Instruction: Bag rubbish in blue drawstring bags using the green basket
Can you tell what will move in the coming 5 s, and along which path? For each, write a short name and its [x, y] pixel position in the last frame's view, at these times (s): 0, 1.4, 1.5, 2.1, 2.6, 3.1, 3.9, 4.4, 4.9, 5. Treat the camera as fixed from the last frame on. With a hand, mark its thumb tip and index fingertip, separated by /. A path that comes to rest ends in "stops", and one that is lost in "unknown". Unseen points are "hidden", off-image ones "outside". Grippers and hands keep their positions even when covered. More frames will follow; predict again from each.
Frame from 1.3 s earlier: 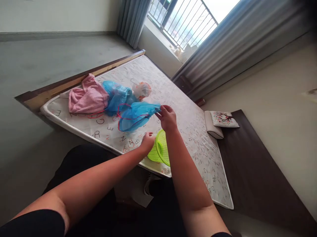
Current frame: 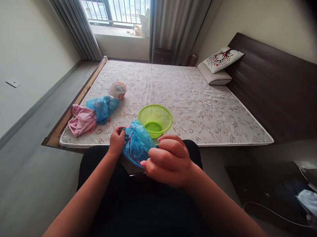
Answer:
blue bag with red drawstring: [138, 144] [133, 145] [135, 146] [146, 136] [173, 109] [163, 110] [159, 114] [154, 118] [156, 120] [157, 120]
left hand: [125, 130]/[126, 129] [123, 135]/[121, 127] [119, 136]/[117, 131] [122, 115]/[122, 108] [134, 80]/[137, 70] [137, 97]/[139, 91] [144, 118]/[145, 111] [136, 117]/[137, 115] [139, 122]/[137, 114] [138, 121]/[138, 114]
right hand: [143, 161]/[150, 170] [156, 120]/[155, 120] [158, 120]/[158, 120] [168, 119]/[167, 118] [231, 88]/[245, 53] [199, 102]/[203, 80] unknown

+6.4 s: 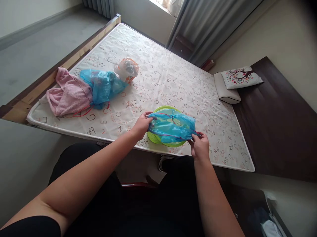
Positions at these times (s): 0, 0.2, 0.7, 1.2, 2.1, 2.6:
blue bag with red drawstring: [172, 126] [171, 128] [168, 129] [168, 133] stops
left hand: [154, 119]/[153, 113] [156, 120]/[155, 114] [157, 120]/[156, 115] [154, 128]/[154, 118] [149, 130]/[153, 124] [152, 130]/[151, 119]
right hand: [191, 134]/[196, 133] [184, 137]/[185, 132] [179, 145]/[177, 147] [178, 154]/[177, 156] [187, 138]/[186, 137] unknown

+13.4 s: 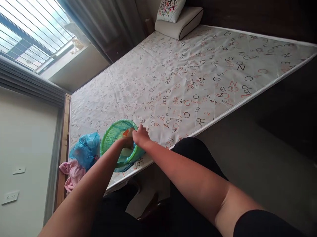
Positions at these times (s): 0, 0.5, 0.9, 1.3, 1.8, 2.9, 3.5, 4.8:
blue bag with red drawstring: [120, 147] [126, 147] [130, 145] [131, 141] [131, 141] [133, 144] [127, 145] [119, 153]
green plastic basket: [120, 145] [125, 144] [126, 144] [125, 141] [123, 144] [117, 153] stops
clear bag of white and orange rubbish: [126, 139] [125, 145] stops
left hand: [138, 125]/[137, 124] [109, 138]/[110, 135] [115, 159]/[115, 160] [110, 151]/[107, 153] [106, 153]/[104, 153] [104, 156]/[100, 156] [104, 158]/[102, 157] unknown
right hand: [135, 131]/[137, 128] [134, 127]/[138, 127] [145, 141]/[147, 145] [143, 138]/[146, 136] [143, 135]/[145, 135] [139, 156]/[142, 156] [132, 158]/[137, 157] [112, 151]/[113, 148]

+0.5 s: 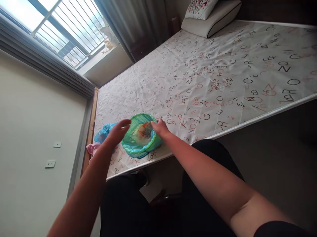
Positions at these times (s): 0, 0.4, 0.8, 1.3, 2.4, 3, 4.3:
blue bag with red drawstring: [141, 138] [144, 138] [147, 134] [147, 134] [149, 136] [144, 136] [137, 141]
green plastic basket: [141, 136] [142, 135] [143, 133] [141, 134] [137, 141] stops
left hand: [130, 127]/[131, 125] [131, 147]/[131, 148] [128, 140]/[125, 140] [125, 140]/[124, 140] [124, 142]/[121, 141] [125, 143]/[123, 142] unknown
right hand: [152, 121]/[155, 121] [161, 135]/[162, 139] [159, 131]/[163, 130] [160, 128]/[162, 129] [156, 146]/[158, 147] [149, 147]/[154, 147] [134, 137]/[134, 135]

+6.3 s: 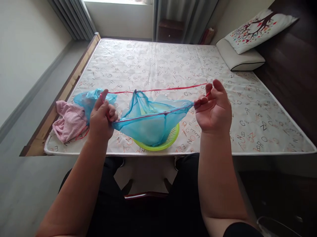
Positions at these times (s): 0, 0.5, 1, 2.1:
blue bag with red drawstring: [151, 120] [150, 131] [147, 145] [149, 142]
left hand: [108, 99]/[107, 91] [103, 116]/[106, 112] [96, 131]/[103, 133] [112, 139]/[84, 113]
right hand: [210, 88]/[209, 82] [201, 114]/[203, 109] [205, 129]/[201, 123] [195, 135]/[218, 102]

